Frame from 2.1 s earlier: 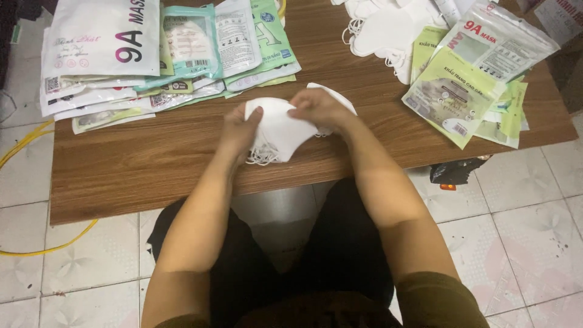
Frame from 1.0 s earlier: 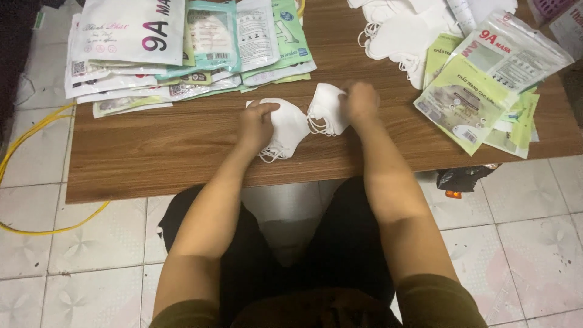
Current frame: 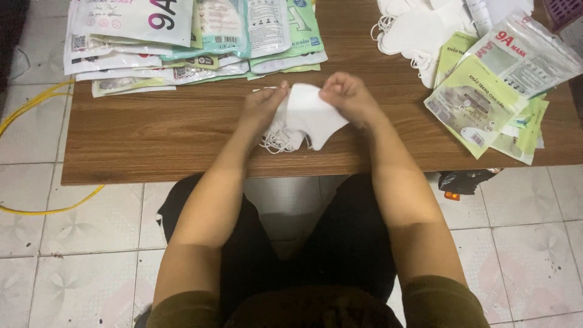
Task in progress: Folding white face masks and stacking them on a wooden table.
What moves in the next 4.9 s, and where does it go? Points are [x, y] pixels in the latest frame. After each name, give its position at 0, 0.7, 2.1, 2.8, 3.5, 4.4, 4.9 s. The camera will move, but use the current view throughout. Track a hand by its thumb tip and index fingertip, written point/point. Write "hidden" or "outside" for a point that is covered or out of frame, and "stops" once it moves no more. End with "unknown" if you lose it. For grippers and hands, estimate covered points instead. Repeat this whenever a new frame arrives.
thick stack of white masks: [281, 123] [286, 119] [281, 133] [281, 133] [281, 133] [260, 115] [288, 117]
small stack of white masks: [342, 101] [335, 101] [302, 109] [300, 104] [297, 100] [200, 60] [163, 82]
white folded face mask: [312, 113] [289, 114] hidden hidden hidden hidden hidden
left hand: [287, 86]/[288, 94] [275, 96]/[279, 97] [275, 87]/[287, 84] [279, 85]/[288, 84] [272, 81]/[283, 77] [207, 88]/[207, 74] [200, 97]/[201, 85]
right hand: [320, 94]/[324, 90] [345, 102]/[357, 86] [313, 96]/[321, 90] [311, 91]/[320, 88] [312, 82]/[322, 81] [282, 104]/[283, 95] [287, 140]/[281, 124]

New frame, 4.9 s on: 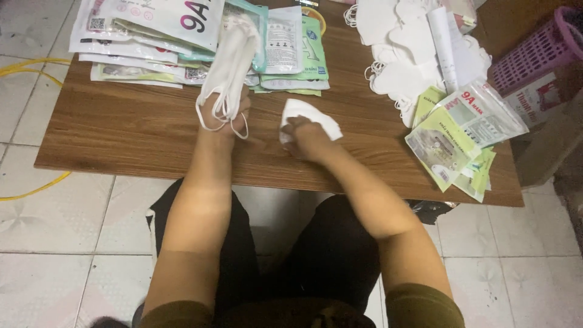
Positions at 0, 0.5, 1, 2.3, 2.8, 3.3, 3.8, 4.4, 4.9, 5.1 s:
thick stack of white masks: [308, 120] [364, 138] [355, 137] [390, 111] stops
small stack of white masks: [229, 66] [258, 96] [291, 104] [303, 140] [303, 143] [299, 143] [296, 153] [305, 148] stops
white folded face mask: hidden hidden hidden [355, 127] [355, 131] [345, 127] [308, 147] stops
left hand: [225, 90]/[229, 79] [241, 83]/[249, 74] [265, 79]/[268, 74] [287, 123]/[291, 121] [286, 125]/[290, 122] [286, 124]/[292, 122] [286, 124]/[294, 125] [292, 128]/[294, 125] stops
right hand: [287, 146]/[282, 131] [336, 142]/[339, 131] [351, 133]/[367, 116] [355, 136]/[365, 119] [356, 138]/[360, 127] [353, 115]/[357, 107] [310, 134]/[311, 131] [352, 127]/[356, 116] [352, 135]/[361, 121] [353, 135]/[361, 122]

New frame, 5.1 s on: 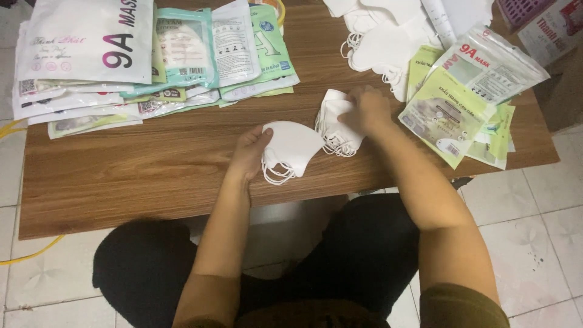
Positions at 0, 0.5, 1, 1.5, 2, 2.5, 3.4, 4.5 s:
small stack of white masks: [291, 148] [290, 147] [280, 152] [281, 153] [287, 151] [288, 145] [282, 148] [287, 143]
white folded face mask: [342, 118] [330, 112] [298, 139] [292, 145] [292, 146] [291, 141] hidden hidden
white folded face mask: hidden hidden hidden hidden hidden [339, 116] [314, 118] [290, 139]
right hand: [343, 118]/[350, 101] [334, 96]/[338, 89] [295, 127]/[296, 121] [288, 129]/[289, 125] [287, 129]/[289, 125] [340, 114]/[343, 98] [315, 99]/[315, 89] [336, 104]/[339, 93]

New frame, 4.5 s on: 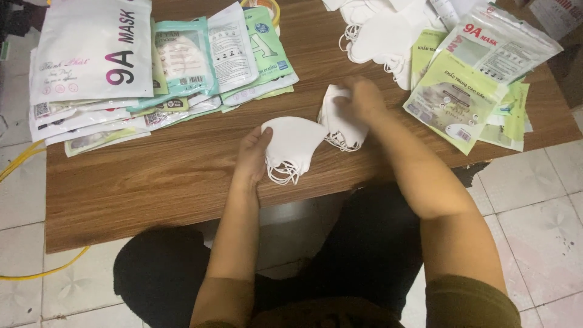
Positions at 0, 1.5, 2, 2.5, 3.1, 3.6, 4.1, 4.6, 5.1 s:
small stack of white masks: [292, 145] [289, 149] [294, 147] [294, 147] [272, 146] [287, 150] [282, 142] [275, 145] [276, 141]
white folded face mask: [343, 113] [292, 145] [296, 143] [296, 143] hidden hidden hidden hidden hidden
white folded face mask: hidden [349, 107] [333, 113] [330, 114] [300, 134] [293, 144] [279, 136] stops
white folded face mask: hidden hidden hidden hidden hidden [352, 117] [352, 117] [340, 114] [331, 104]
left hand: [268, 130]/[273, 126] [262, 130]/[266, 125] [270, 129]/[271, 128] [272, 131]/[273, 129] [250, 127]/[256, 121] [262, 131]/[268, 121] [252, 132]/[256, 120] [237, 129]/[239, 121] [244, 130]/[248, 119]
right hand: [340, 101]/[342, 90] [289, 129]/[289, 123] [341, 95]/[342, 87] [334, 115]/[339, 100] [303, 115]/[299, 112] [290, 130]/[286, 126] [312, 103]/[314, 100] [343, 121]/[346, 103] [331, 90]/[334, 79]

